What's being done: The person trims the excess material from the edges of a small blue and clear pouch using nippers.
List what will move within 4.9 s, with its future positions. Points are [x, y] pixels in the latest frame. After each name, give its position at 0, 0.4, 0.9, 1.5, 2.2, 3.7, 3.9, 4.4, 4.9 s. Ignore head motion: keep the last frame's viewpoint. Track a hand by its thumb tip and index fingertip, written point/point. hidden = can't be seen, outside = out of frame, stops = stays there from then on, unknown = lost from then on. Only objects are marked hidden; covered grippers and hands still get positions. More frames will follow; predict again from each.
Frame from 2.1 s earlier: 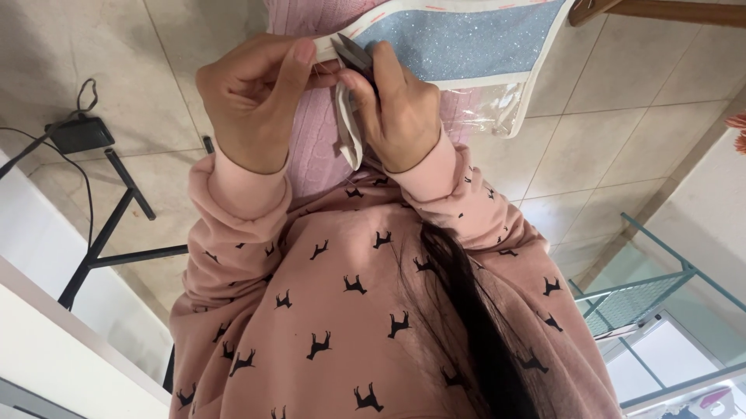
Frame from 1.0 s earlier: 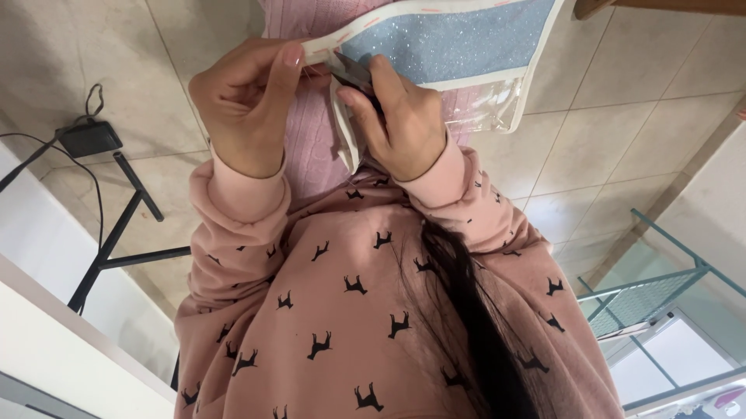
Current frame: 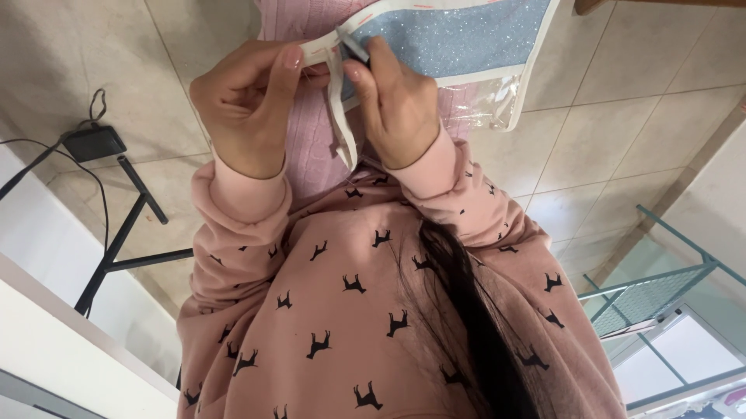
metal thread nippers: [360, 54] [366, 58] [396, 54] [391, 55] [446, 36] [425, 44] [423, 44] [426, 44] [435, 40]
left hand: [293, 52]/[309, 52] [320, 45]/[317, 33] [347, 54]/[338, 33] [354, 38]/[351, 22] [364, 57]/[343, 28] [404, 2]/[395, 18] [402, 4]/[388, 21] [404, 2]/[393, 19] [408, 6]/[396, 19]
right hand: [352, 63]/[361, 49] [353, 73]/[383, 44] [380, 65]/[405, 51] [374, 64]/[401, 56] [431, 43]/[447, 38] [408, 50]/[432, 49] [407, 52]/[430, 48] [409, 49]/[433, 48] [418, 45]/[437, 47]

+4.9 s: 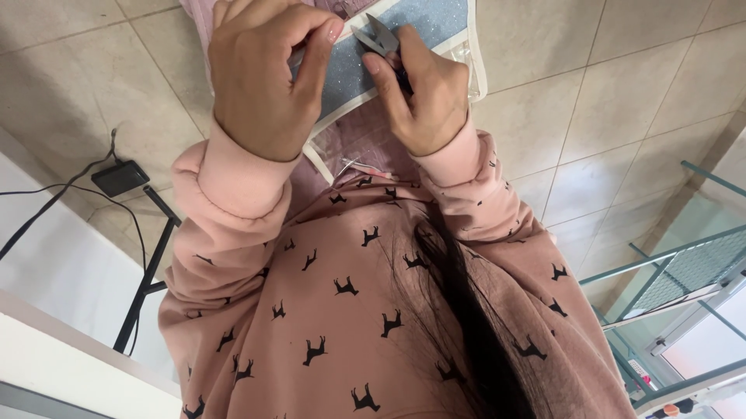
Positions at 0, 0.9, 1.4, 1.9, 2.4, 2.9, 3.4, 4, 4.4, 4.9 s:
blue glitter and clear pouch with white trim: [364, 73] [363, 75] [373, 74] [374, 78] [377, 76] [382, 83] stops
metal thread nippers: [386, 47] [382, 48] [432, 24] [424, 24] [426, 18] [405, 43] stops
left hand: [332, 26]/[328, 40] [333, 24]/[329, 41] [325, 31]/[322, 43] outside/[355, 1] [371, 3]/outside [361, 23]/[359, 17] [367, 6]/[356, 18] [359, 5]/[355, 27] [371, 2]/[353, 24] [380, 4]/[360, 21]
right hand: [368, 56]/[391, 52] [365, 58]/[391, 60] [413, 36]/[429, 40] [407, 34]/[420, 26] [407, 21]/[421, 17] [391, 53]/[413, 48] [387, 55]/[412, 56] stops

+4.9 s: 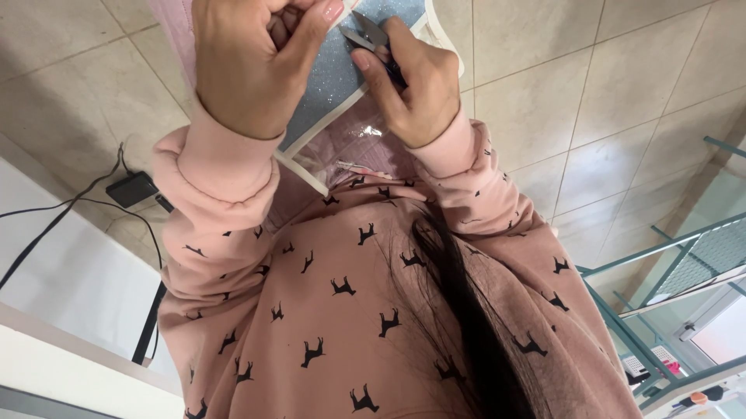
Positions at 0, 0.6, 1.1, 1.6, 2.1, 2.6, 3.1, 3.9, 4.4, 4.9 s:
blue glitter and clear pouch with white trim: [345, 83] [349, 84] [348, 84] [348, 86] [346, 87] [349, 84] [329, 95] [337, 93] [337, 91] [344, 91]
metal thread nippers: [373, 42] [380, 38] [376, 44] [378, 43] [377, 36] [395, 15] [366, 30] [380, 21] [376, 18] [410, 11]
left hand: outside/[318, 18] outside/[326, 22] outside/[327, 18] [338, 4]/[327, 20] [340, 1]/[329, 15] [337, 11]/[321, 31] [310, 36]/[301, 35] [326, 7]/[311, 25] outside/[304, 38] outside/[316, 25]
right hand: [358, 55]/[380, 50] [365, 49]/[384, 35] [362, 57]/[383, 47] [362, 56]/[385, 51] [362, 49]/[381, 34] [386, 38]/[391, 27] [351, 44]/[368, 47] [368, 32]/[376, 23] [362, 34]/[368, 38] [388, 12]/[375, 15]

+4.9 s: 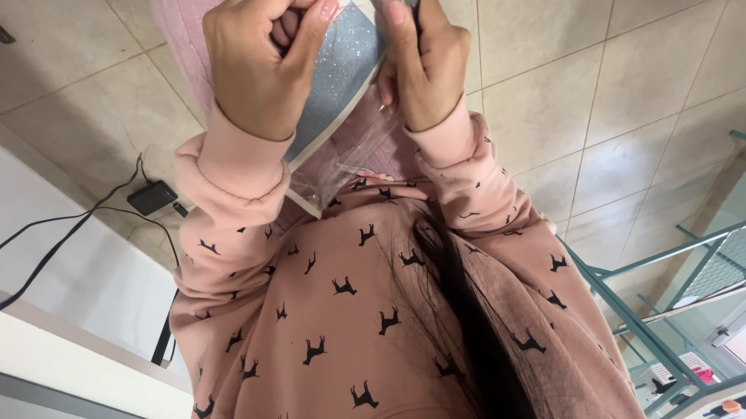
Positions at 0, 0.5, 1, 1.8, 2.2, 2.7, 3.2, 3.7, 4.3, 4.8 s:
blue glitter and clear pouch with white trim: [343, 90] [346, 91] [346, 90] [344, 90] [345, 90] [347, 89] [356, 90] [359, 93] [360, 96] [365, 92]
metal thread nippers: [409, 9] [398, 12] [396, 15] [391, 13] [395, 14] [401, 11] [404, 15] [402, 19] [402, 21] [430, 23]
left hand: outside/[315, 26] outside/[309, 16] outside/[307, 19] outside/[301, 19] outside/[301, 19] outside/[309, 26] outside outside [341, 10]/outside [344, 5]/outside
right hand: [386, 11]/[375, 15] [382, 22]/[375, 19] [377, 24]/[373, 24] [374, 24]/[372, 18] [378, 22]/[375, 22] [381, 15]/[378, 25] [382, 10]/[378, 32] [382, 21]/[377, 41] [384, 20]/[375, 36] [403, 3]/[384, 30]

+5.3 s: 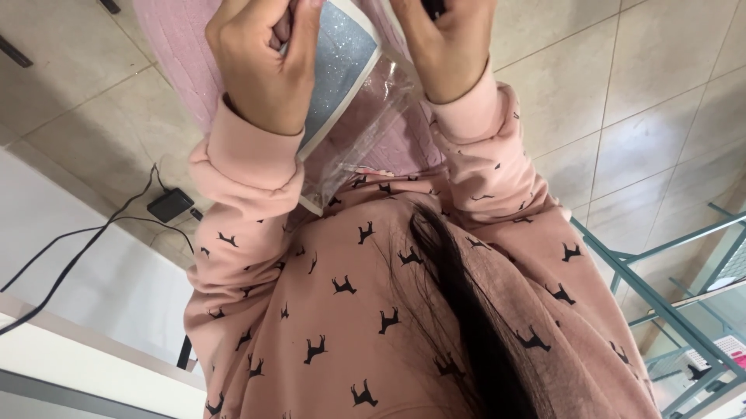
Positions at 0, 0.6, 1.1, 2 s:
metal thread nippers: [432, 7] [387, 2] [397, 9] [433, 11]
right hand: outside outside/[365, 29] outside/[366, 32] outside/[384, 16]

